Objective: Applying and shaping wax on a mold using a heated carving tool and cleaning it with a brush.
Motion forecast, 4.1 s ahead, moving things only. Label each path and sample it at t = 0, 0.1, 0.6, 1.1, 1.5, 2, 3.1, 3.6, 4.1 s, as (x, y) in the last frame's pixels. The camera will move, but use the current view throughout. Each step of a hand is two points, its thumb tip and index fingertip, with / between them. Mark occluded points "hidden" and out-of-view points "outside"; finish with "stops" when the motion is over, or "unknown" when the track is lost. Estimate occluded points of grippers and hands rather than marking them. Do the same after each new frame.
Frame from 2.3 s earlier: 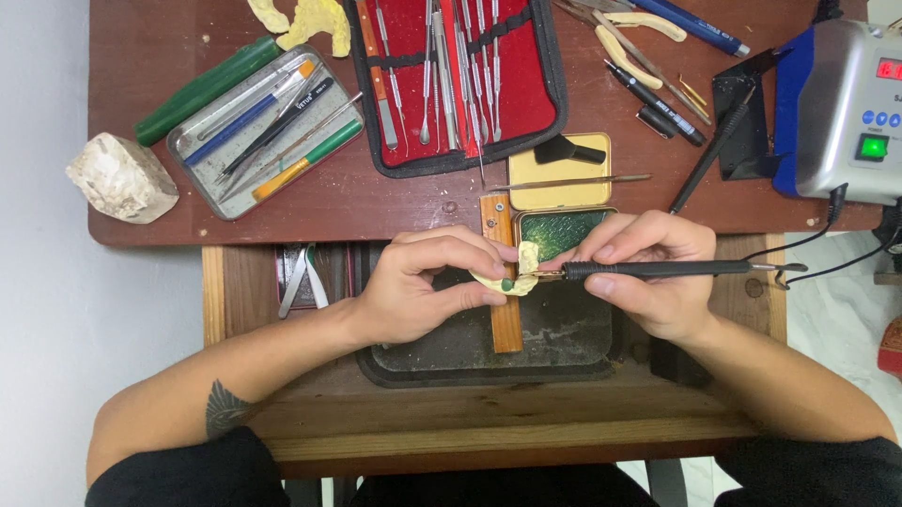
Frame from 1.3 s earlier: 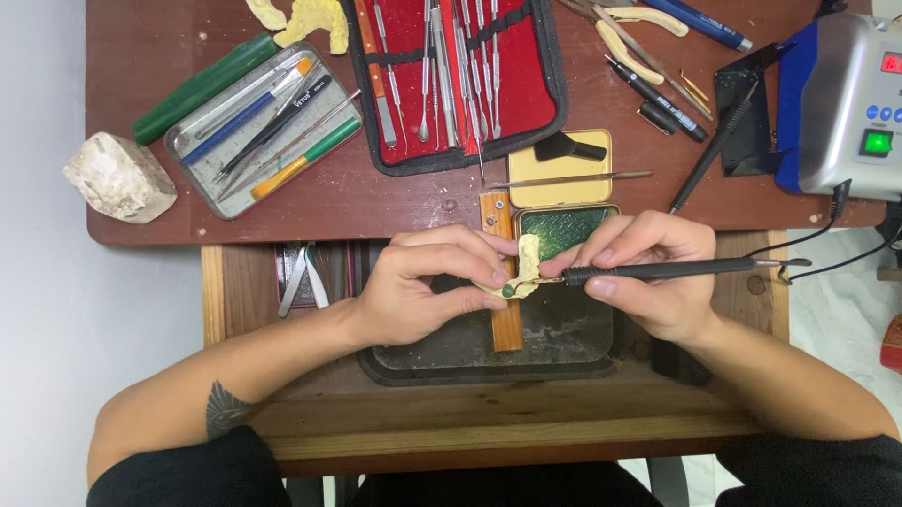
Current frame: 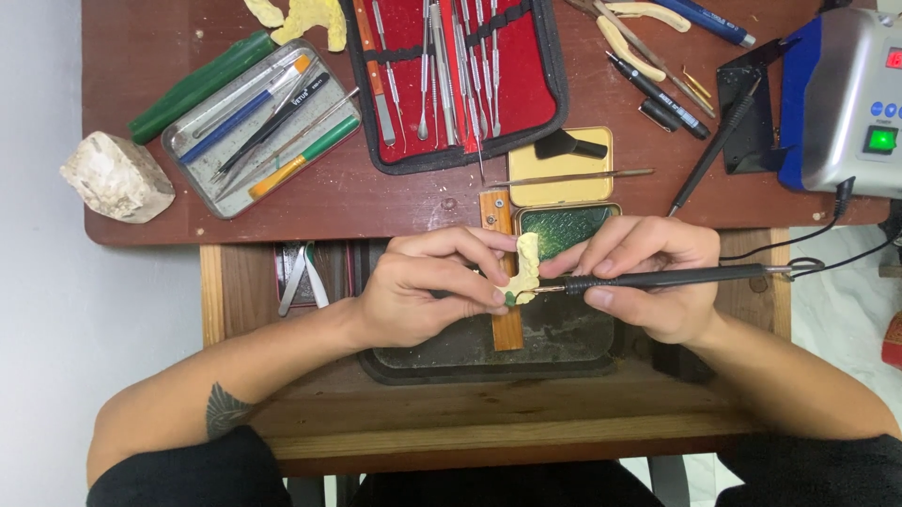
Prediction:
yellow dental mold with green wax: (523, 279) (523, 279) (517, 278) (505, 263) (500, 246) (506, 252) (504, 264) (500, 240) (510, 257)
black corded heated wax pen: (658, 279) (658, 279) (662, 279) (718, 244) (678, 222) (668, 225) stops
left hand: (502, 312)/(501, 303) (502, 312)/(501, 303) (493, 302)/(496, 307) (486, 289)/(483, 296) (488, 272)/(476, 243) (496, 277)/(482, 251) (493, 293)/(475, 281) (489, 272)/(480, 245) (494, 301)/(490, 281)
right hand: (589, 294)/(605, 277) (591, 294)/(605, 277) (596, 295)/(611, 275) (647, 245)/(669, 228) (595, 223)/(613, 213) (592, 221)/(602, 211) stops

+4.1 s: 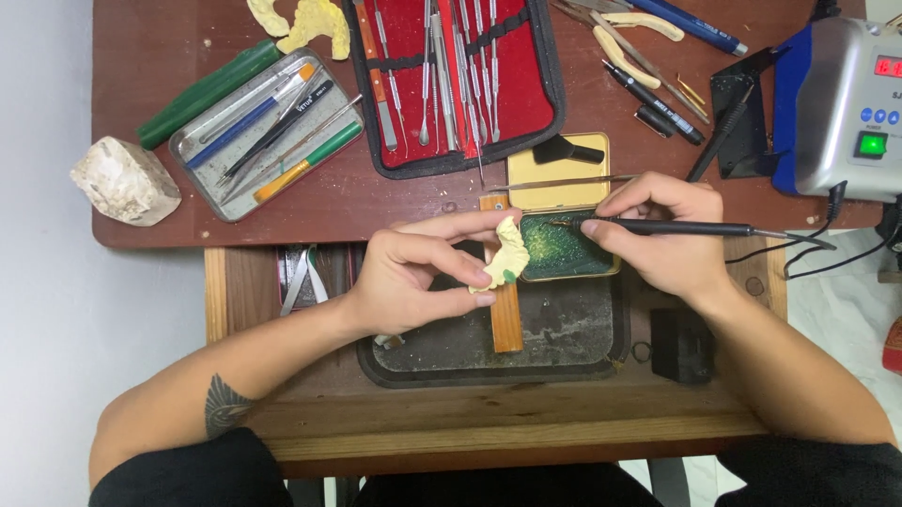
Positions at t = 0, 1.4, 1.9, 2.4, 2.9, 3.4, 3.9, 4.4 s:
yellow dental mold with green wax: (509, 258) (497, 264) (496, 262) (497, 263) (497, 264) (493, 248) (491, 252) (494, 269)
black corded heated wax pen: (665, 227) (663, 227) (656, 274) (630, 275) (628, 276) (686, 243) (654, 245) (646, 248)
left hand: (494, 301)/(490, 280) (490, 293)/(509, 235) (481, 285)/(513, 228) (477, 281)/(514, 231) (478, 283)/(515, 231) (492, 303)/(507, 206) (485, 246)/(500, 201) (491, 262)/(501, 229)
right hand: (588, 222)/(600, 214) (589, 223)/(600, 213) (582, 280)/(600, 259) (557, 274)/(576, 267) (558, 273)/(574, 267) (609, 236)/(629, 223) (583, 225)/(601, 225) (580, 223)/(598, 226)

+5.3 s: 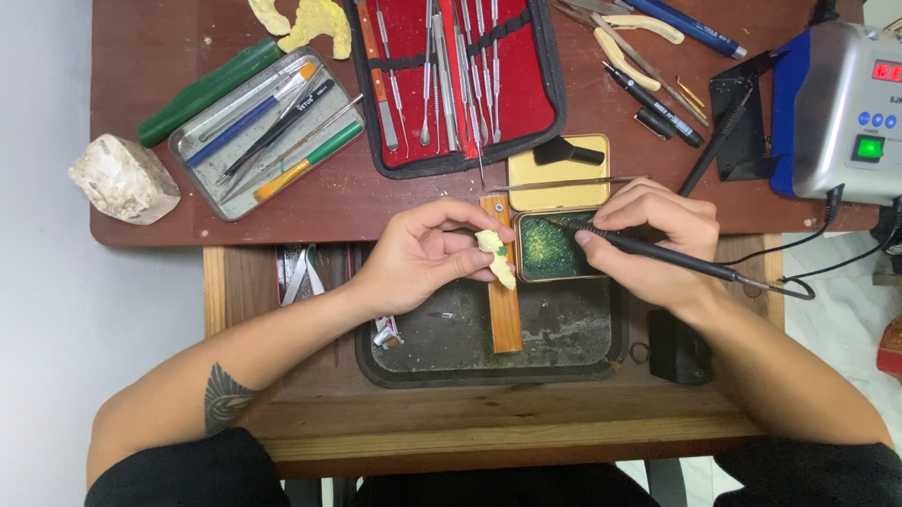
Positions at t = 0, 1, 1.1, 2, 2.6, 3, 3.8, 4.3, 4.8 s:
black corded heated wax pen: (647, 249) (648, 249) (648, 249) (649, 272) (637, 272) (631, 276) stops
left hand: (491, 259)/(504, 224) (501, 279)/(515, 233) (500, 278)/(515, 234) (500, 270)/(514, 229) (488, 257)/(505, 235) stops
right hand: (578, 223)/(599, 228) (578, 222)/(597, 227) (578, 222)/(596, 228) (573, 271)/(596, 260) (566, 278)/(586, 268) (556, 279)/(575, 269) stops

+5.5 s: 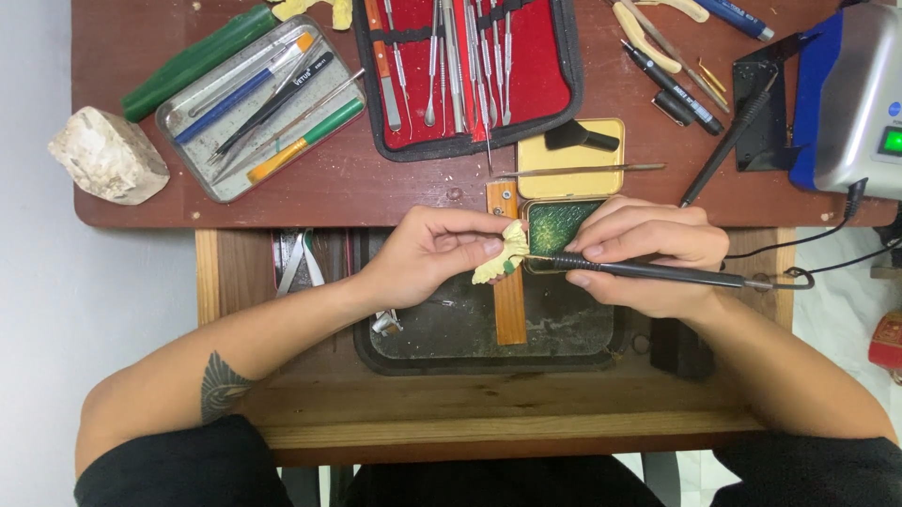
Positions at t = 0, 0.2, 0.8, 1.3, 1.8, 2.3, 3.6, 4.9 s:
black corded heated wax pen: (643, 270) (643, 271) (643, 271) (642, 270) (643, 270) (643, 270) (653, 242) (652, 240)
left hand: (495, 247)/(516, 222) (497, 246)/(517, 221) (496, 245)/(516, 221) (497, 246)/(517, 219) (495, 244)/(515, 217) (496, 244)/(515, 217) (500, 259)/(514, 225) (503, 270)/(514, 232)
right hand: (563, 272)/(584, 262) (564, 273)/(585, 264) (563, 271)/(584, 262) (565, 271)/(584, 262) (565, 271)/(585, 262) (565, 270)/(586, 263) (583, 224)/(596, 221) (581, 224)/(595, 219)

